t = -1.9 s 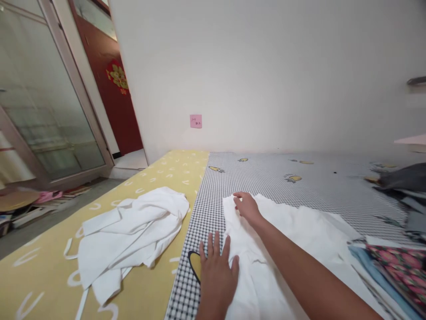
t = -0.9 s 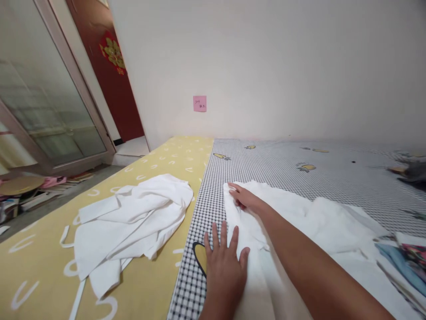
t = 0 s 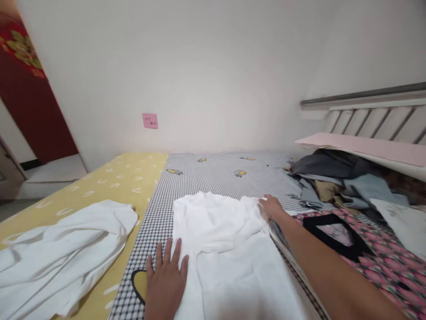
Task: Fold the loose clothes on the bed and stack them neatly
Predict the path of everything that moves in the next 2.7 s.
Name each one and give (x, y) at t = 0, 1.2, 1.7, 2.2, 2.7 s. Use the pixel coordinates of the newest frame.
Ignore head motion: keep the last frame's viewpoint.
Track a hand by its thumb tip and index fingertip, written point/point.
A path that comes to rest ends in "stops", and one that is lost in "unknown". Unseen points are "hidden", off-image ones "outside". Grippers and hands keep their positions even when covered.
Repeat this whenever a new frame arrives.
right hand: (258, 199)/(263, 197) (254, 209)/(250, 212) (263, 191)/(258, 189) (215, 254)/(209, 232) (267, 192)/(264, 187)

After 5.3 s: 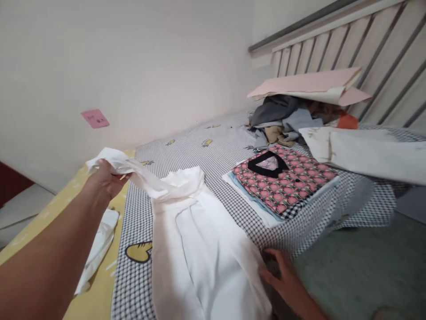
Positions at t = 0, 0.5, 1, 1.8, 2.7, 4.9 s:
white long-sleeved shirt: (200, 244) (188, 233) (181, 225) (185, 215) (193, 232) (193, 232)
left hand: (100, 158)/(121, 157) (66, 162)/(90, 157) unknown

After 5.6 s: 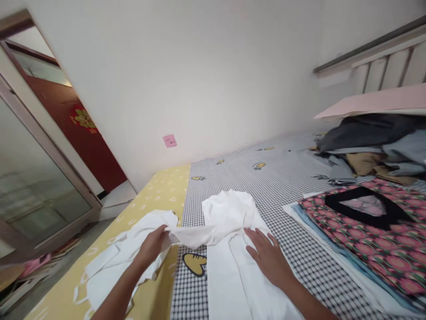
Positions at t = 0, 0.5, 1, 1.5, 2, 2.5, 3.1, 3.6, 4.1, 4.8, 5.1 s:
white long-sleeved shirt: (236, 253) (241, 259) (232, 254) (233, 250) (233, 250) (233, 250) (239, 249) (239, 252) (239, 251) (239, 249) (235, 242)
left hand: (166, 233)/(170, 235) (183, 217)/(181, 212) (169, 227)/(166, 228) (186, 240)/(186, 230) (209, 211)/(209, 203) (232, 201)/(230, 195) (160, 263)/(163, 251) (152, 248)/(157, 269) unknown
right hand: (248, 247)/(243, 231) (253, 239)/(252, 222) (253, 239)/(249, 224) (256, 239)/(252, 223) (252, 240)/(249, 229) (251, 241)/(247, 227) (254, 244)/(250, 234) (255, 246)/(252, 235) (254, 240)/(250, 230) (254, 238)/(251, 226) (254, 240)/(252, 227)

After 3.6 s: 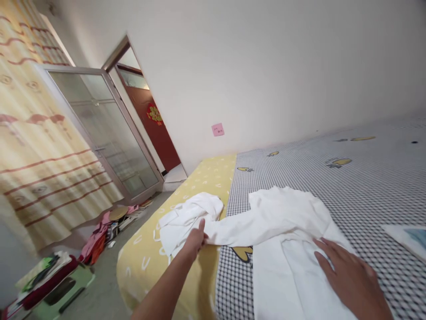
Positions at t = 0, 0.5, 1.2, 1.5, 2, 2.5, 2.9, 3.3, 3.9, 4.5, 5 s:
white long-sleeved shirt: (293, 251) (294, 250) (295, 248) (289, 239) (288, 241) (312, 296) (312, 296) (312, 296) (312, 296) (318, 310) outside
right hand: (319, 253)/(314, 240) (318, 246)/(313, 234) (319, 244)/(316, 229) (319, 246)/(317, 231) (322, 247)/(317, 230) (322, 245)/(316, 231) (335, 234)/(330, 228) outside outside outside outside

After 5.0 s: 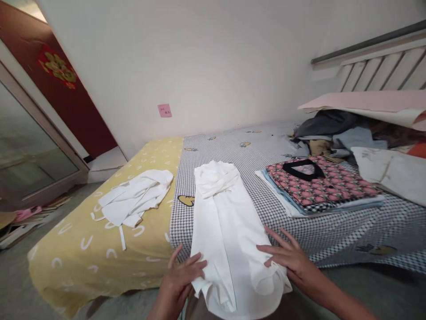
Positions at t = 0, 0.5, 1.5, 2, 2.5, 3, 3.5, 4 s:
white long-sleeved shirt: (230, 236) (223, 204) stops
right hand: (271, 266)/(264, 267) (243, 206)/(240, 207) (228, 210)/(223, 203) (247, 195)/(244, 190) (244, 205)/(239, 200) (255, 208)/(251, 194) (256, 230)/(241, 216) (250, 227)/(242, 217)

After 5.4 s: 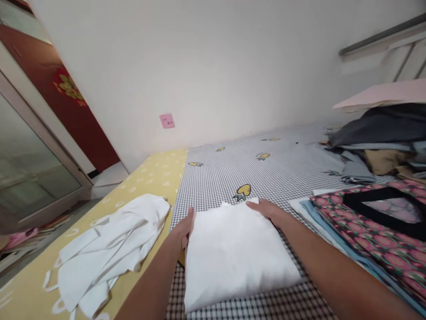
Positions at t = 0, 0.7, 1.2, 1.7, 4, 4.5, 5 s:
white long-sleeved shirt: (233, 251) (229, 257) (229, 257) (229, 257) (246, 256) (261, 279) (254, 270)
left hand: (195, 205)/(203, 216) (195, 218)/(189, 200) (219, 244)/(216, 228) (220, 244)/(216, 228) unknown

